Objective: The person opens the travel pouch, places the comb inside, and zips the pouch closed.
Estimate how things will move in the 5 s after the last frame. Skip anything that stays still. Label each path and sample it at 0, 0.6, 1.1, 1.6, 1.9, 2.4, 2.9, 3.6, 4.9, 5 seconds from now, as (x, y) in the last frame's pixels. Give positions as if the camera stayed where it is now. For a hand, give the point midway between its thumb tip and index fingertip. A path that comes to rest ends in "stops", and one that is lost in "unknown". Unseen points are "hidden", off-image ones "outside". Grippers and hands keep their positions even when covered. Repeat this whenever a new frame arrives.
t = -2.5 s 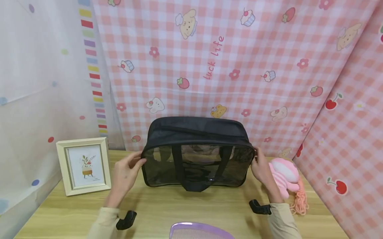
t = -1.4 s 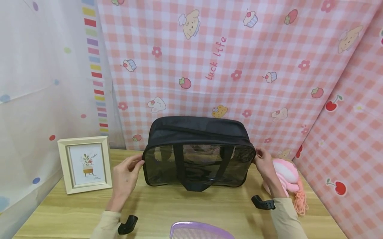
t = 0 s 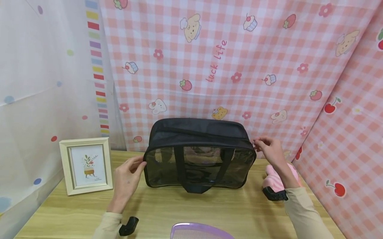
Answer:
right hand: (251, 139) (247, 133) (240, 130) (236, 126) (230, 124) (221, 122) (209, 121) (192, 119) (166, 122) (168, 123)

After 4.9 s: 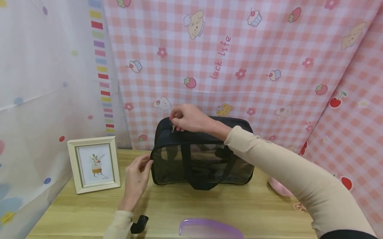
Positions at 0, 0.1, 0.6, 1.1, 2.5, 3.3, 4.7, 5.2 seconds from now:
purple comb: (211, 229) (211, 229) (211, 229) (211, 229) (207, 228) (207, 230) (210, 221) (214, 203)
right hand: (172, 121) (174, 121) (195, 134) (205, 185) (215, 230) (217, 228) (219, 214) (224, 200)

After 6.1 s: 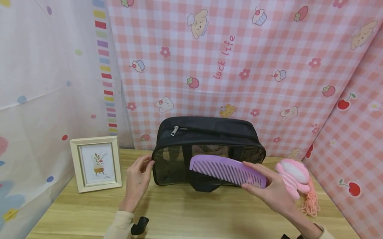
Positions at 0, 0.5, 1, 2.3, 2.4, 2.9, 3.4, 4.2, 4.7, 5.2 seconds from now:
purple comb: (228, 169) (235, 153) (243, 135) (236, 131) (236, 130) (231, 126) (229, 124) (224, 135) (221, 142) (211, 162)
right hand: (240, 171) (248, 154) (256, 140) (249, 128) (248, 127) (242, 119) (240, 117) (229, 125) (226, 134) (229, 135)

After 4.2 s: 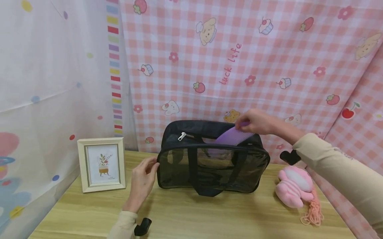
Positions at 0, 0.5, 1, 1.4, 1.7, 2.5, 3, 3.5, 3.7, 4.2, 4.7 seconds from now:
purple comb: (229, 139) (226, 146) (215, 166) (206, 174) stops
right hand: (235, 129) (231, 138) (234, 139) (226, 132) (217, 128) (182, 133) (183, 136) (185, 129) (190, 128) (207, 127) (219, 127)

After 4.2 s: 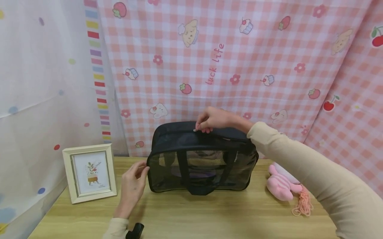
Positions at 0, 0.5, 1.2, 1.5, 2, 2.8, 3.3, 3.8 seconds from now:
right hand: (195, 127) (206, 127) (224, 130) (233, 132) (244, 136) (255, 146) (254, 148) (252, 153)

